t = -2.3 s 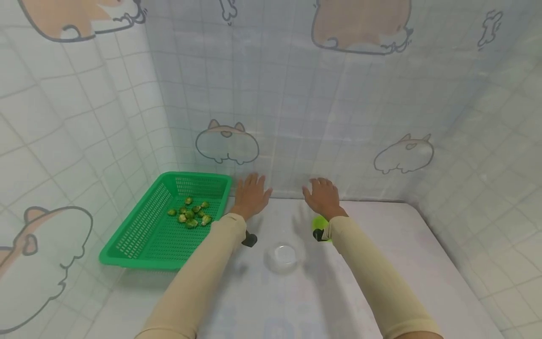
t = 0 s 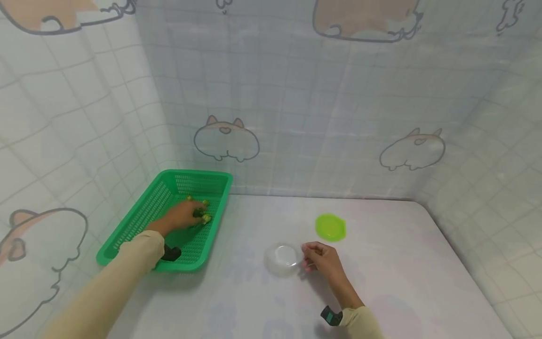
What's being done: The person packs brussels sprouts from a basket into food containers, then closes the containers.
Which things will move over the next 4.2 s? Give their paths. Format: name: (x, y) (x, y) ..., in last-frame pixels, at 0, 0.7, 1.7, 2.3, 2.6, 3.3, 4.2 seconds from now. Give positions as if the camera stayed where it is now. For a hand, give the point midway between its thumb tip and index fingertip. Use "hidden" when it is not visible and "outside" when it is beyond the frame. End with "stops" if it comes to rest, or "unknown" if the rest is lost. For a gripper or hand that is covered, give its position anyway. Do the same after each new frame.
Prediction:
green brussels sprout: (206, 218) (207, 217) (204, 205) (239, 205) (263, 220) (286, 240) (291, 251)
left hand: (196, 216) (200, 218) (198, 206) (232, 210) (257, 225) (281, 244) (286, 256)

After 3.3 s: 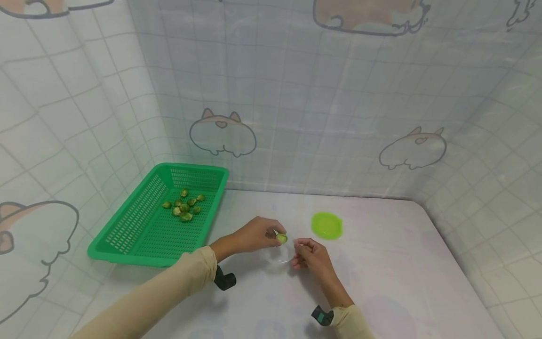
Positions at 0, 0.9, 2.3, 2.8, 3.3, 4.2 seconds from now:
green brussels sprout: (281, 238) (286, 249) (285, 253) stops
left hand: (276, 242) (281, 255) (277, 240) (261, 226) (229, 204) (185, 201)

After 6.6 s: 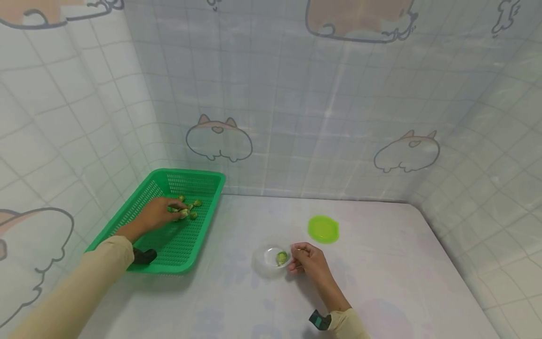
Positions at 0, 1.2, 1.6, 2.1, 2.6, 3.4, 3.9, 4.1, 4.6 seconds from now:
green brussels sprout: (184, 214) (204, 207) (217, 210) (234, 217) (249, 225) (276, 249) (279, 257) stops
left hand: (177, 214) (197, 209) (210, 212) (226, 220) (242, 228) (269, 253) (275, 263) stops

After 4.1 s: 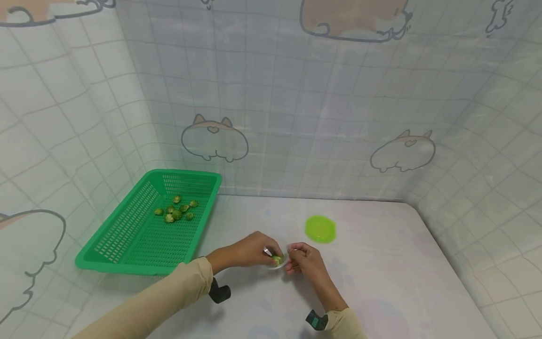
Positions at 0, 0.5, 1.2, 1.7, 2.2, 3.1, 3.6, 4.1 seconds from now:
left hand: (271, 265) (271, 266) (268, 263) (267, 260) (264, 253) (248, 233) (224, 216) (199, 202)

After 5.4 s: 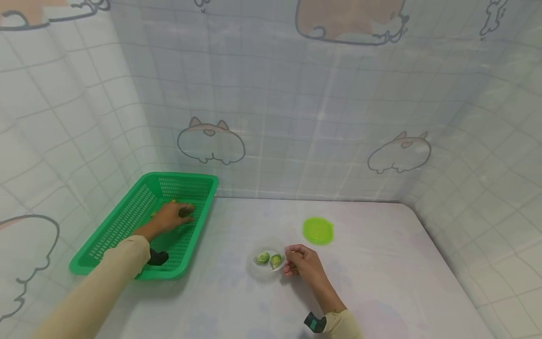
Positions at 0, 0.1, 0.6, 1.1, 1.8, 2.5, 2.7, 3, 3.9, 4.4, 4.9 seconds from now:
small green brussels sprout: (185, 216) (185, 216) (188, 217) (187, 218) (185, 216) (188, 207) (190, 206) (197, 205) (216, 211) (231, 223) (246, 235)
left hand: (184, 216) (184, 217) (183, 218) (181, 219) (179, 217) (180, 207) (183, 206) (190, 205) (212, 214) (226, 226) (242, 239)

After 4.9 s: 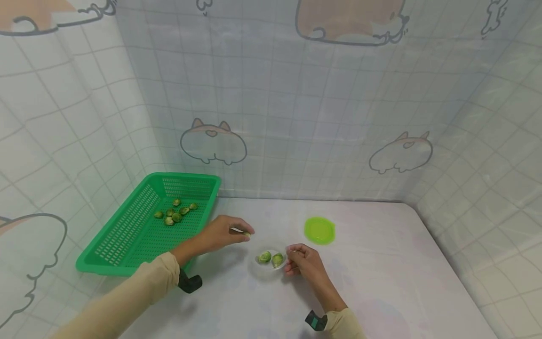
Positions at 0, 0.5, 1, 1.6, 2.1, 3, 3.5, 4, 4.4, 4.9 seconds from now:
small green brussels sprout: (247, 234) (260, 246) (274, 259) (275, 261) (275, 261) (270, 264) stops
left hand: (243, 239) (257, 250) (271, 264) (275, 267) (275, 267) (274, 267) (274, 266) (270, 259) (263, 250) (249, 238)

